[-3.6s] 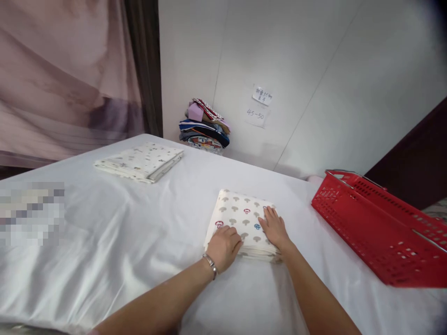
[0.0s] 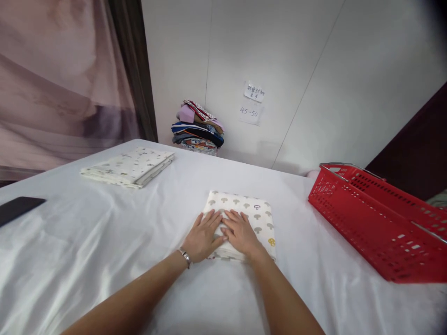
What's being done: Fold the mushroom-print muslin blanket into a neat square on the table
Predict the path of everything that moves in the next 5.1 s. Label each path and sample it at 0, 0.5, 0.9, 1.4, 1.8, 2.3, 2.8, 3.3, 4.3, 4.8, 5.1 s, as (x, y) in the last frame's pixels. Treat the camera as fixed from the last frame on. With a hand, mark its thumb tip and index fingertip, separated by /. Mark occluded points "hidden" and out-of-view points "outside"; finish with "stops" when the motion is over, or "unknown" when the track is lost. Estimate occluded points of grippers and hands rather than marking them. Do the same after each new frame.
left hand: (225, 238)/(224, 217) (225, 238)/(224, 219) (226, 238)/(225, 220) (225, 238)/(225, 220) (226, 238)/(224, 220) (227, 239)/(225, 219) (226, 238)/(225, 221) (219, 233)/(219, 217) (211, 224)/(201, 208) (219, 232)/(204, 212) (215, 225)/(205, 211)
right hand: (224, 229)/(219, 218) (249, 208)/(251, 198) (251, 210)/(254, 201) (228, 208)/(232, 197) (226, 206)/(231, 196) (222, 210)/(226, 198) (246, 235)/(247, 224) (262, 240)/(271, 226) (264, 235)/(276, 220) (263, 218)/(270, 201) (265, 213)/(273, 203)

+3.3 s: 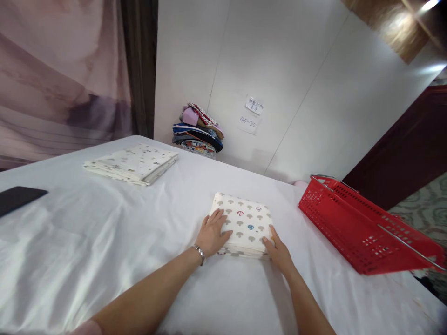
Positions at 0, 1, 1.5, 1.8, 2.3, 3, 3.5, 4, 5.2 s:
left hand: (229, 231)/(227, 217) (221, 222)/(209, 208) (229, 230)/(213, 212) (225, 223)/(214, 210) (223, 206)/(216, 200) (213, 227)/(215, 213) (210, 223)/(213, 214) (207, 223)/(213, 216) (237, 230)/(237, 222)
right hand: (265, 238)/(271, 227) (266, 234)/(275, 222) (264, 220)/(270, 205) (265, 215)/(271, 207) (268, 217)/(271, 210) (259, 222)/(258, 213) (245, 254)/(240, 236) (245, 255)/(241, 237) (263, 230)/(263, 237)

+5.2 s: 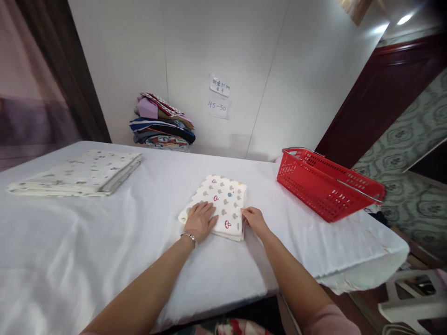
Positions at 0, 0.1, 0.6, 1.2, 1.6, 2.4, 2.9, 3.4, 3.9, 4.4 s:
left hand: (216, 217)/(216, 209) (216, 216)/(216, 209) (219, 211)/(220, 209) (234, 206)/(232, 206) (235, 206)/(235, 202) (236, 206)/(237, 206) (239, 208)/(238, 209) (237, 210)/(239, 210) (237, 209)/(237, 204) (238, 208)/(236, 202)

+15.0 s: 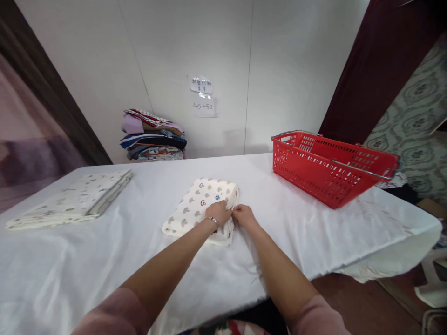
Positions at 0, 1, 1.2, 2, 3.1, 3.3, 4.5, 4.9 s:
left hand: (228, 211)/(225, 210) (230, 211)/(226, 209) (227, 211)/(225, 209) (227, 210)/(225, 210) (227, 214)/(230, 207) (217, 211)/(220, 202) (226, 232)/(223, 231) (225, 228)/(224, 224)

